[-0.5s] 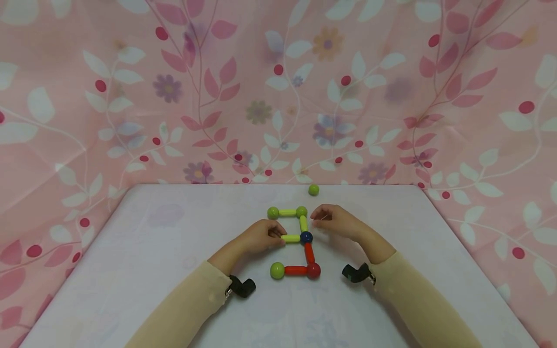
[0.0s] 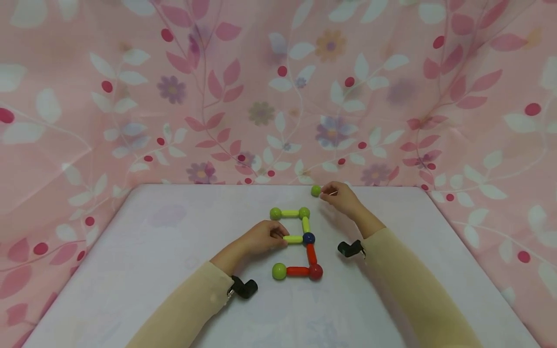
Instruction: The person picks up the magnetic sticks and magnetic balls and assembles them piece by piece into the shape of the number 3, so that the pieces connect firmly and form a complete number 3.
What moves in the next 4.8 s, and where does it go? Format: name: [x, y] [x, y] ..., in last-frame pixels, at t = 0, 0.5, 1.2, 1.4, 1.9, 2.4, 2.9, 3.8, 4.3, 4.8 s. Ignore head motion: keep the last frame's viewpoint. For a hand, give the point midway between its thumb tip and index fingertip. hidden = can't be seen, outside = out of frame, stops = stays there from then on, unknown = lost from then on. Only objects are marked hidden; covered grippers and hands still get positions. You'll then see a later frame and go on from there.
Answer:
green magnetic ball: [316, 191] [316, 192] [316, 191] [316, 191] [306, 193] [294, 200] [291, 204] stops
right hand: [319, 195] [318, 186] [314, 190] [314, 190] [303, 192] [292, 200] [288, 204] [294, 201] [303, 216] [308, 232]

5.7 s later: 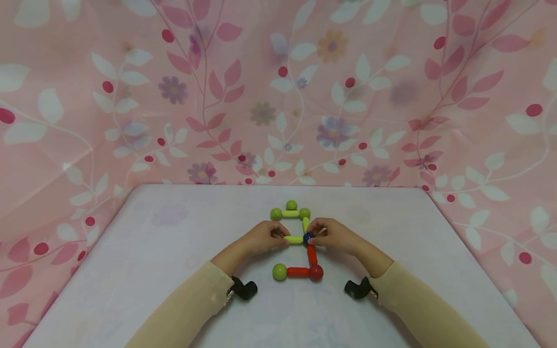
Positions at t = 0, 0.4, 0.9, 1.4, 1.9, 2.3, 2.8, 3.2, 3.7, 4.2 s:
green magnetic ball: [292, 206] [292, 206] [292, 206] [292, 206] [292, 205] [289, 200] [283, 208] [275, 227] [276, 238] hidden
left hand: [287, 241] [288, 226] [287, 201] [290, 201] [292, 204] [288, 200] [282, 208] [275, 227] [276, 239] unknown

